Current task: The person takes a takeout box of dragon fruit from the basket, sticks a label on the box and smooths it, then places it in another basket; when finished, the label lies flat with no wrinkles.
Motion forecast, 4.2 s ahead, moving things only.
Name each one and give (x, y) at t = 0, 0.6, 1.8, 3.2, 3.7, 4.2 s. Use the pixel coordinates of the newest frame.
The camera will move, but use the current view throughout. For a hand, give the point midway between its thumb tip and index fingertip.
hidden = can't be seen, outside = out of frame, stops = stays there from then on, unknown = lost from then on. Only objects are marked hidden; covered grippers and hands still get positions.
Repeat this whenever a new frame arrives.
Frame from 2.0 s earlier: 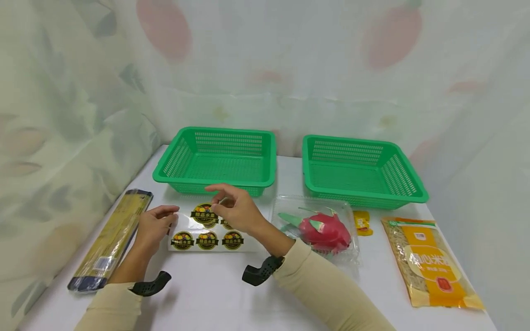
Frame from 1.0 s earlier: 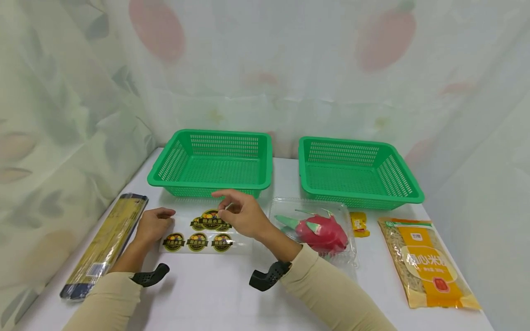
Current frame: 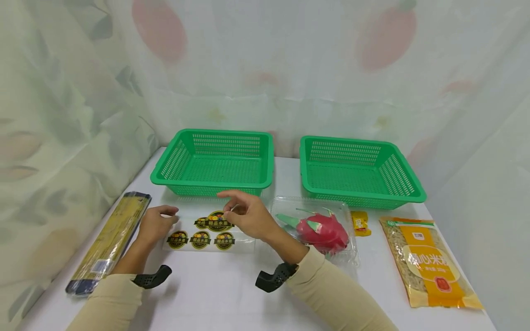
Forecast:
round black and gold label sticker: (218, 222) (226, 222) (254, 219) (287, 209) (294, 210) (300, 213)
left hand: (169, 215) (182, 209) (239, 208) (276, 203) (284, 203) (290, 206)
right hand: (214, 206) (224, 206) (251, 204) (284, 196) (292, 198) (296, 202)

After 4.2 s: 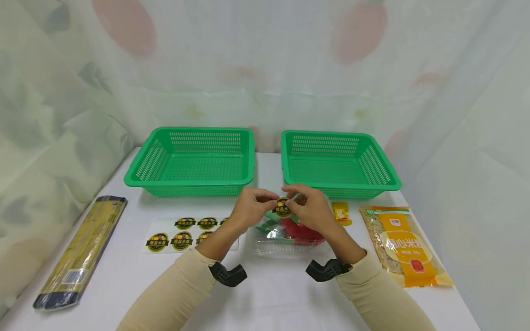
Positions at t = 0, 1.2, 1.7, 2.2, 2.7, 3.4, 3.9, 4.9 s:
left hand: (273, 202) (276, 205) (276, 206) (275, 207) (275, 207) (273, 208) (271, 208) (253, 202)
right hand: (278, 198) (283, 199) (282, 200) (278, 204) (293, 197) (298, 192) (300, 200) (318, 216)

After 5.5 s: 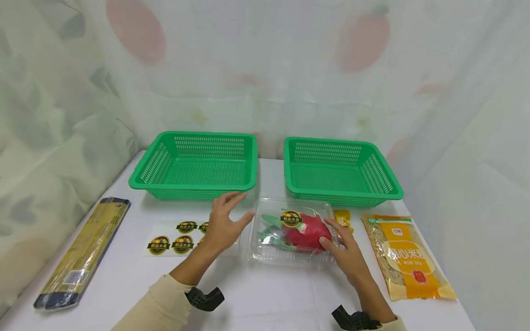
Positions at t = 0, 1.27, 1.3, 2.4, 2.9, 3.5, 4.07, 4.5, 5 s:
left hand: (243, 205) (208, 189) (207, 188) (160, 169) (148, 166) (143, 165) (144, 167) (145, 171) (142, 172)

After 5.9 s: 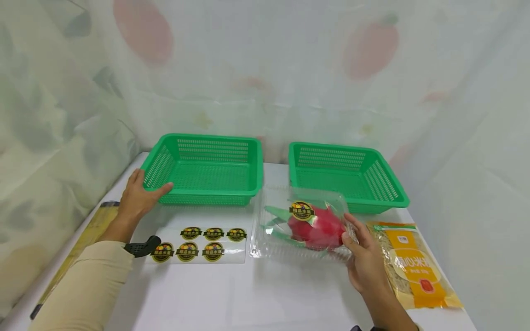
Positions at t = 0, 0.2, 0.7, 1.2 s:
round black and gold label sticker: (301, 211) (299, 204) (289, 180) (272, 153)
clear plastic box of dragon fruit: (301, 224) (298, 217) (289, 194) (271, 169)
right hand: (339, 222) (338, 214) (330, 189) (311, 162)

